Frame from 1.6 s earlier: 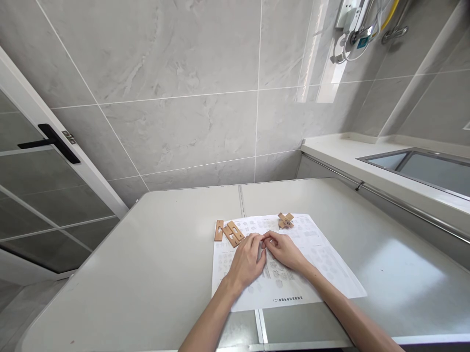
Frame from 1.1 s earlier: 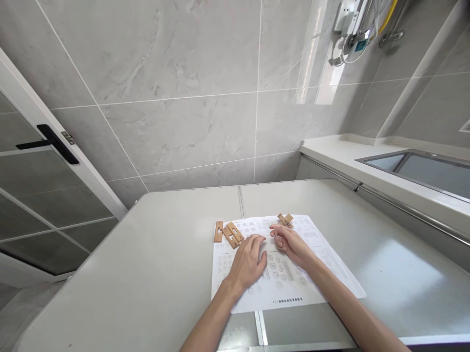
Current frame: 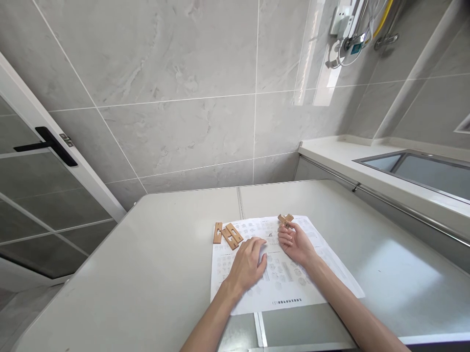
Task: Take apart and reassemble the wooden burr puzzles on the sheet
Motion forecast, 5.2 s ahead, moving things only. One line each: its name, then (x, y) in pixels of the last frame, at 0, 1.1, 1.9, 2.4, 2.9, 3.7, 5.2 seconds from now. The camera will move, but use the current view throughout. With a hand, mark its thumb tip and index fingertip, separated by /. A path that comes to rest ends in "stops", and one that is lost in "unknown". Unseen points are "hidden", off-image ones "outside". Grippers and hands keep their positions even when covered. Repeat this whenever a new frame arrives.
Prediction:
light wooden burr puzzle (core piece): (286, 221) (262, 240) (263, 240) (262, 240) (263, 241) (267, 249) (265, 244)
left hand: (264, 256)/(270, 245) (267, 247)/(268, 235) (271, 252)/(268, 236) (271, 253)/(262, 233) (273, 255)/(265, 234) (272, 258)/(276, 244) (273, 254)/(261, 235)
right hand: (285, 222)/(287, 226) (267, 245)/(269, 261) (270, 245)/(275, 260) (266, 244)/(267, 256) (270, 246)/(272, 258) (269, 262)/(257, 262) (263, 256)/(259, 251)

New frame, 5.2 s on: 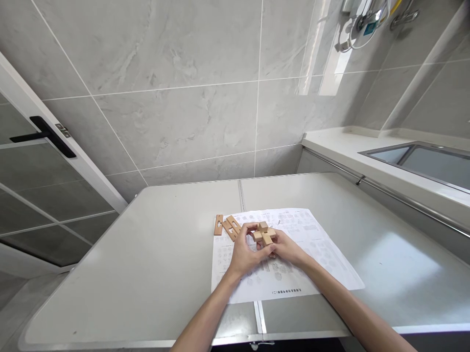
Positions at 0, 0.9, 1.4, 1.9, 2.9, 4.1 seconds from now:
light wooden burr puzzle (core piece): (264, 236) (259, 227) (258, 227) (264, 227) (254, 227) (252, 241)
light wooden notched piece: hidden hidden hidden hidden (264, 222) (258, 239)
left hand: (273, 245)/(260, 227) (267, 235)/(259, 223) (266, 235)/(260, 223) (266, 237)/(262, 224) (263, 236)/(249, 220) (263, 245)/(261, 230)
right hand: (263, 247)/(258, 242) (262, 233)/(255, 231) (264, 232)/(257, 235) (269, 227)/(271, 239) (267, 222)/(272, 235) (261, 236)/(260, 241)

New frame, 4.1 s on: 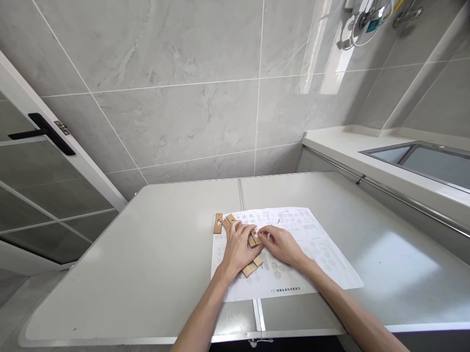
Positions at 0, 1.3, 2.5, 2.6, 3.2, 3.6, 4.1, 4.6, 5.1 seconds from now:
light wooden burr puzzle (core piece): (252, 240) hidden (228, 241) stops
light wooden notched piece: (257, 238) hidden (236, 241) stops
left hand: (263, 243)/(260, 228) (249, 227)/(250, 234) (210, 216)/(201, 226) stops
right hand: (260, 235)/(260, 239) (255, 255)/(250, 249) (260, 239)/(256, 240) (259, 239)/(256, 240) (258, 239)/(255, 241) stops

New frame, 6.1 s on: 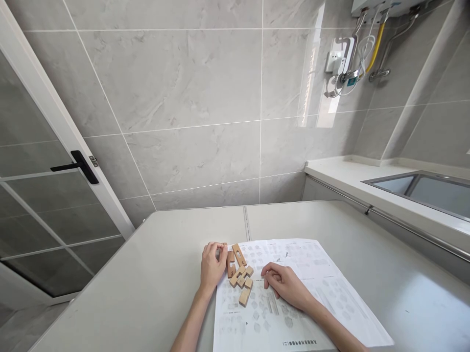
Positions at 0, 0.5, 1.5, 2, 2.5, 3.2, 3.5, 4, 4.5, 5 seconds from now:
brown wooden slat with oval slot: (239, 255) (239, 255) (238, 254) (237, 254) (231, 249) (229, 247) (226, 247) stops
left hand: (226, 247)/(226, 252) (235, 256)/(240, 249) (233, 254)/(236, 249) (236, 257)/(236, 255) (233, 254)/(231, 251) (222, 248)/(229, 248) (221, 249)/(226, 247) (225, 254)/(223, 246) (225, 250)/(224, 245) (220, 246)/(219, 240)

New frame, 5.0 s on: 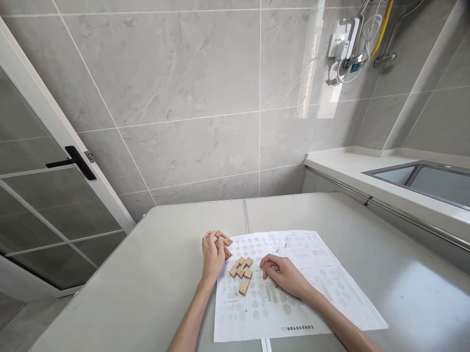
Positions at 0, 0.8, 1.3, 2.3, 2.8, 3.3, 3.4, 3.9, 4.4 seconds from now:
brown notched wooden slat: hidden hidden hidden (219, 247) (258, 275) (257, 257) (258, 257) (259, 254) (249, 244)
brown notched wooden slat: (226, 252) (225, 250) (225, 248) (223, 243) (266, 273) (266, 260) (268, 259) stops
brown wooden slat with oval slot: (223, 239) (227, 240) (226, 242) (224, 237) (275, 270) (285, 317) stops
left hand: (219, 239)/(218, 233) (233, 251)/(223, 231) (232, 249)/(224, 232) (229, 243)/(220, 229) (280, 289)/(271, 245) (264, 264)/(256, 240) (262, 261)/(255, 240) (261, 261)/(257, 251) (250, 250)/(253, 250)
right hand: (266, 267)/(263, 272) (265, 267)/(262, 271) (266, 268)/(262, 272) (264, 266)/(263, 270) (270, 252)/(257, 258) (268, 255)/(256, 255) (268, 258)/(256, 252) (268, 257)/(257, 249) (269, 255)/(260, 250)

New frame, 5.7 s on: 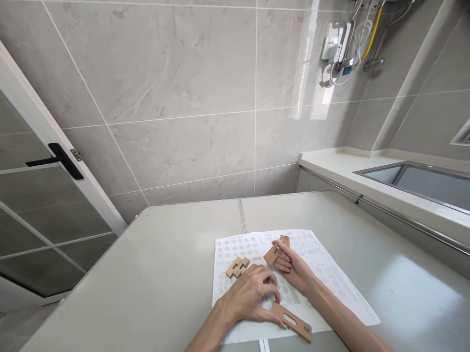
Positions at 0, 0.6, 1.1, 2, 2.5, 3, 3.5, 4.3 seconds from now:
brown notched wooden slat: (272, 254) (280, 247) hidden hidden hidden hidden hidden hidden
brown notched wooden slat: (284, 244) (291, 241) (276, 250) (274, 269) (272, 271) (258, 255) stops
brown wooden slat with oval slot: (291, 322) (277, 281) (252, 242) (266, 254) (262, 253) (241, 243) (246, 242) (247, 243)
left hand: (288, 336)/(279, 305) (274, 286)/(270, 287) (250, 248)/(252, 257) (260, 261)/(269, 252) (261, 260)/(266, 255) (243, 245)/(247, 241) (244, 249)/(248, 236) (244, 253)/(248, 236)
right hand: (278, 240)/(275, 244) (288, 235)/(282, 238) (271, 255)/(274, 259) (268, 271)/(270, 273) (264, 276)/(270, 281) (268, 257)/(266, 271) stops

